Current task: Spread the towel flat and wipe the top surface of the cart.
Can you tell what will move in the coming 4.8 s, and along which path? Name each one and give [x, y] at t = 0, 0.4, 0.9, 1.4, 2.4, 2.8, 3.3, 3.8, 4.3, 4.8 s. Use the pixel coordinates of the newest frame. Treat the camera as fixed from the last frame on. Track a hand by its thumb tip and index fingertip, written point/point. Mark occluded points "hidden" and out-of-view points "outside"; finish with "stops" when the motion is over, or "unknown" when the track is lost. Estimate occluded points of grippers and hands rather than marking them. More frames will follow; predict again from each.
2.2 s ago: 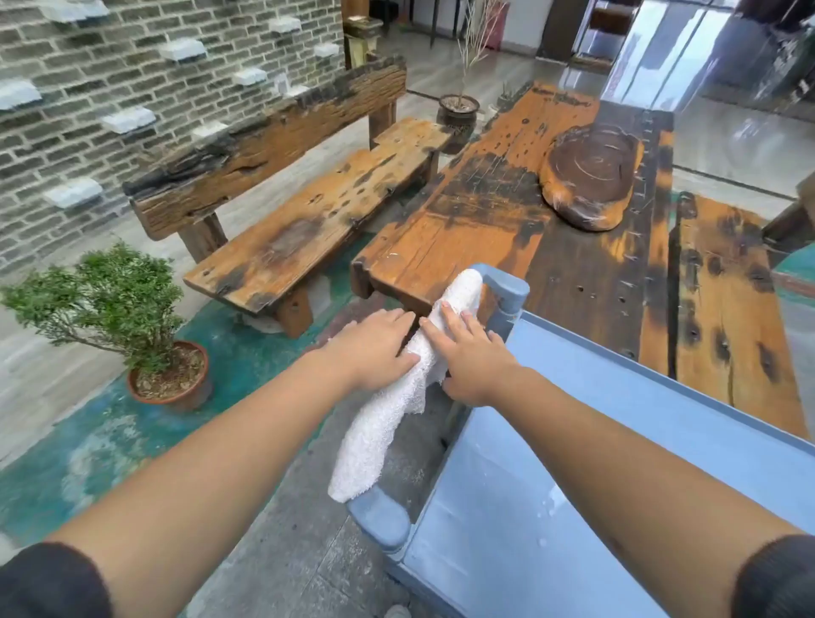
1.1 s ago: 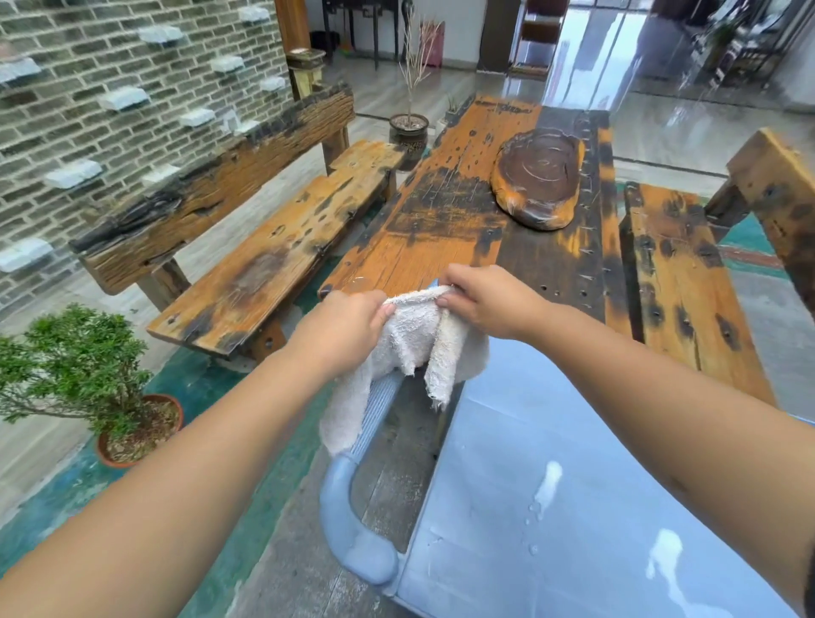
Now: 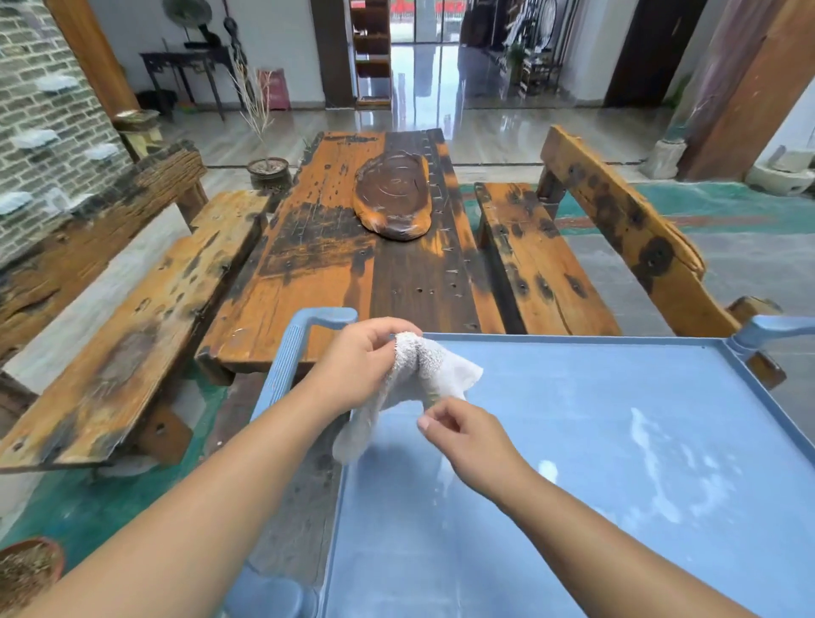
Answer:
white towel: [410, 376] [406, 408] [395, 420] [397, 393] [415, 388] [402, 395] [400, 487] [418, 534] [420, 575] [459, 564]
left hand: [406, 345]/[423, 342] [392, 344]/[407, 328] [379, 376]/[386, 340] [379, 359]/[377, 355] [391, 439]/[368, 397] [388, 432]/[356, 392] [382, 422]/[357, 389] [394, 462]/[365, 437] [404, 539]/[361, 497] [403, 519]/[374, 480]
right hand: [418, 421]/[425, 430] [435, 399]/[427, 410] [414, 413]/[417, 366] [442, 364]/[434, 365] [378, 387]/[387, 355] [363, 392]/[363, 372] [363, 483]/[357, 450] [357, 593]/[342, 550] outside [435, 599]/[460, 511]

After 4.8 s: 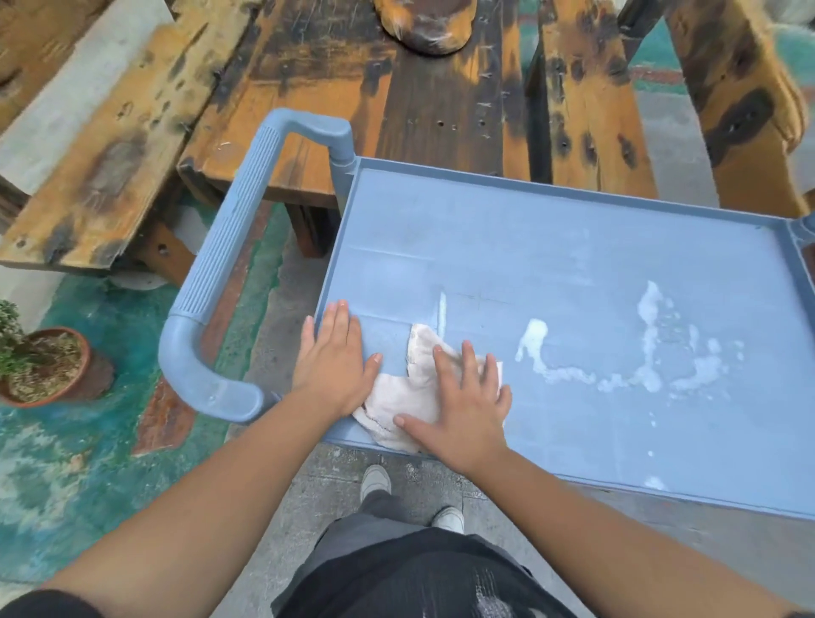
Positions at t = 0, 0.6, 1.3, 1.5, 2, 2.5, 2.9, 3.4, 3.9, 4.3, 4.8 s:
white towel: [427, 392] [432, 348] [448, 228] [453, 216] [441, 302] [455, 406] [526, 406] [527, 380] [538, 287] [543, 233] [541, 224]
left hand: [378, 348]/[354, 310] [396, 318]/[390, 283] [402, 331]/[378, 290] [401, 329]/[379, 284] [392, 314]/[373, 280] [395, 319]/[377, 282] [435, 331]/[424, 292] [482, 318]/[473, 279] [487, 319]/[475, 277] [486, 326]/[470, 287] [489, 322]/[476, 278]
right hand: [397, 417]/[437, 349] [391, 344]/[431, 301] [422, 219]/[451, 196] [433, 203]/[453, 187] [415, 296]/[408, 275] [432, 412]/[432, 388] [497, 413]/[551, 366] [492, 374]/[567, 341] [507, 274]/[578, 253] [515, 221]/[572, 197] [523, 187]/[580, 206]

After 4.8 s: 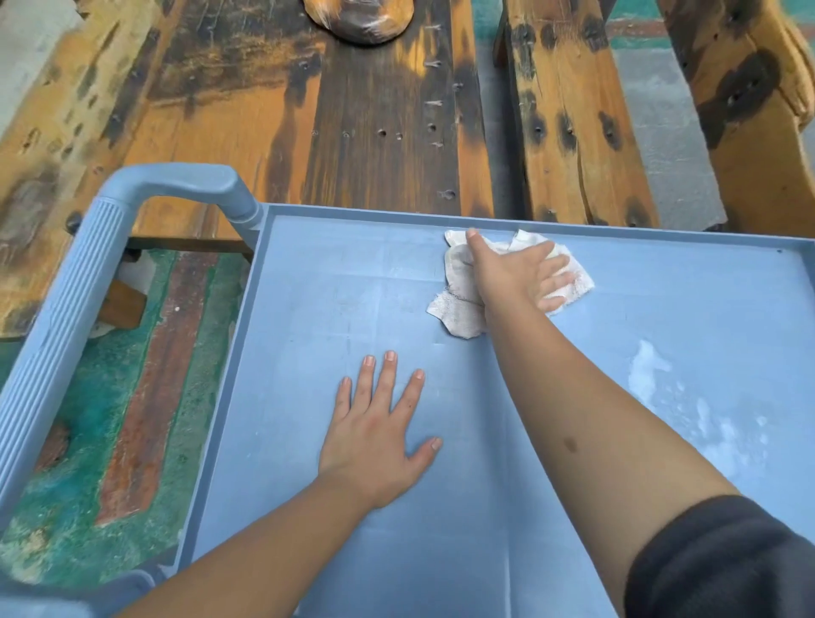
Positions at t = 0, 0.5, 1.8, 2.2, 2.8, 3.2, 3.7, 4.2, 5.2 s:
white towel: [499, 278] [468, 284] [419, 497] [590, 541] [633, 521] [648, 487] [620, 379] [653, 339] [703, 307]
left hand: [435, 433]/[417, 368] [439, 440]/[417, 368] [306, 415]/[279, 378] [325, 418]/[314, 383] [552, 449]/[544, 395] [557, 452]/[547, 393] [555, 451]/[543, 395] [566, 416]/[546, 378] [612, 368]/[581, 312]
right hand: [471, 236]/[548, 249] [437, 260]/[467, 243] [358, 555]/[338, 537] [539, 610]/[510, 568] [564, 535]/[581, 473] [617, 533]/[599, 472] [612, 419]/[584, 384] [618, 359]/[607, 308] [676, 279]/[711, 234]

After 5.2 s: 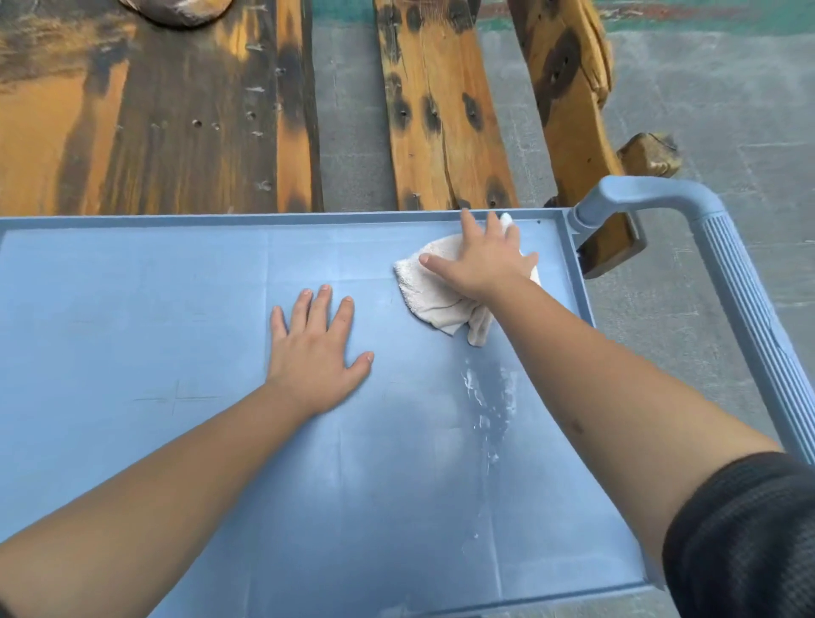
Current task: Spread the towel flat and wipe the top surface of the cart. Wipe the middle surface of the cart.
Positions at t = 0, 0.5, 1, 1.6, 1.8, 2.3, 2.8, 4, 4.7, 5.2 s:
white towel: [458, 280] [471, 298] [479, 372] [464, 526] [462, 530] [399, 592] [378, 602] [532, 286] [381, 399] [279, 610]
left hand: [368, 350]/[346, 297] [410, 337]/[379, 290] [413, 340]/[382, 293] [415, 421]/[411, 364] [310, 521]/[319, 465] [318, 524]/[326, 463] [319, 529]/[330, 467] [384, 521]/[368, 452] [354, 510]/[303, 431] [244, 610]/[218, 520]
right hand: [422, 256]/[464, 209] [416, 312]/[433, 260] [425, 379]/[443, 326] [401, 527]/[436, 457] [399, 535]/[432, 462] [329, 615]/[373, 529] outside/[340, 572] [500, 268]/[520, 241] [322, 424]/[315, 369] outside/[251, 556]

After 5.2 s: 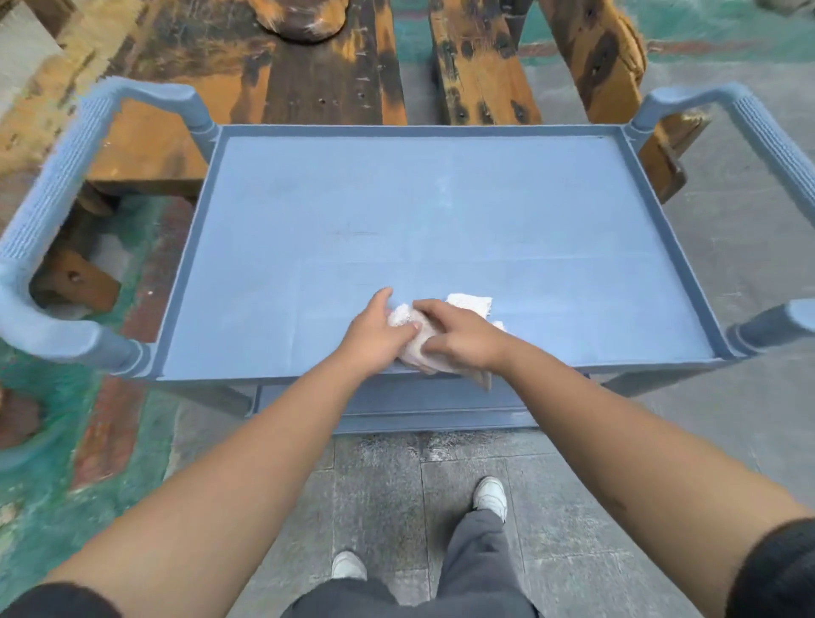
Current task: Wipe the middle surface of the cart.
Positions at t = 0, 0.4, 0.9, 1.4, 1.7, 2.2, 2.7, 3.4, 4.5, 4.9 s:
white towel: [439, 338] [415, 397] [339, 474] [324, 437] [318, 389] [292, 379] [298, 395] [295, 318] [306, 272] [327, 272]
left hand: [420, 327]/[390, 288] [393, 373]/[406, 359] [330, 484]/[293, 407] [334, 460]/[334, 423] [303, 388]/[314, 367] [295, 393]/[278, 366] [298, 395]/[279, 373] [313, 397]/[293, 375] [317, 359]/[302, 331] [318, 357]/[304, 330]
right hand: [422, 349]/[414, 311] [424, 399]/[435, 374] [344, 457]/[352, 447] [332, 451]/[321, 400] [325, 388]/[323, 373] [294, 399]/[288, 377] [302, 419]/[281, 401] [289, 331]/[284, 310] [281, 275]/[280, 262] [301, 271]/[317, 257]

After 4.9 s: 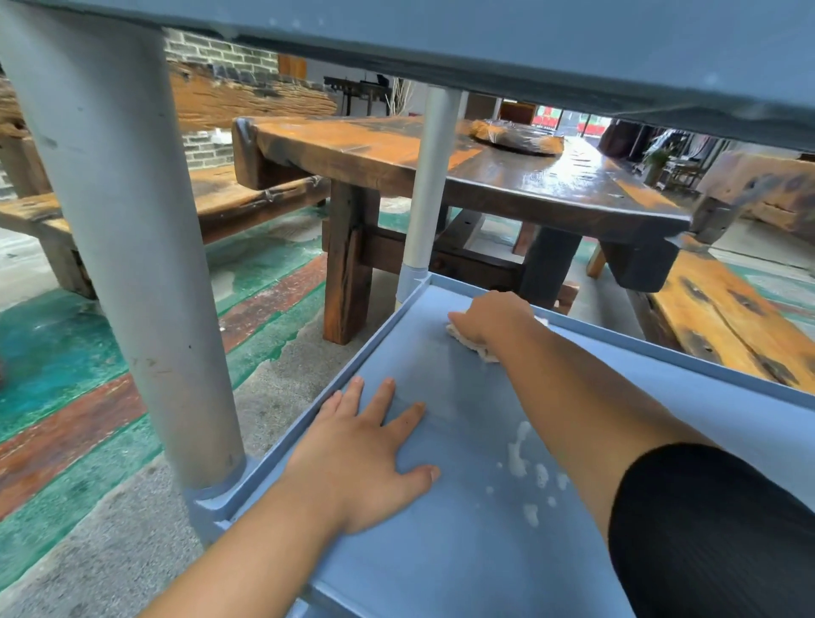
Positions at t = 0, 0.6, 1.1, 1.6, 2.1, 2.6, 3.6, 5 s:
white towel: [484, 335] [475, 364] [508, 573] [695, 428] [572, 499] outside outside outside
left hand: [436, 461]/[428, 390] [434, 456]/[425, 401] [422, 440]/[428, 403] [440, 459]/[430, 404] [444, 459]/[431, 403] [526, 456]/[514, 408] [600, 521]/[597, 453] [767, 537]/[763, 514]
right hand: [448, 310]/[474, 310] [434, 357]/[453, 333] outside/[455, 544] [640, 402]/[648, 390] [546, 537]/[523, 468] outside/[515, 590] outside outside

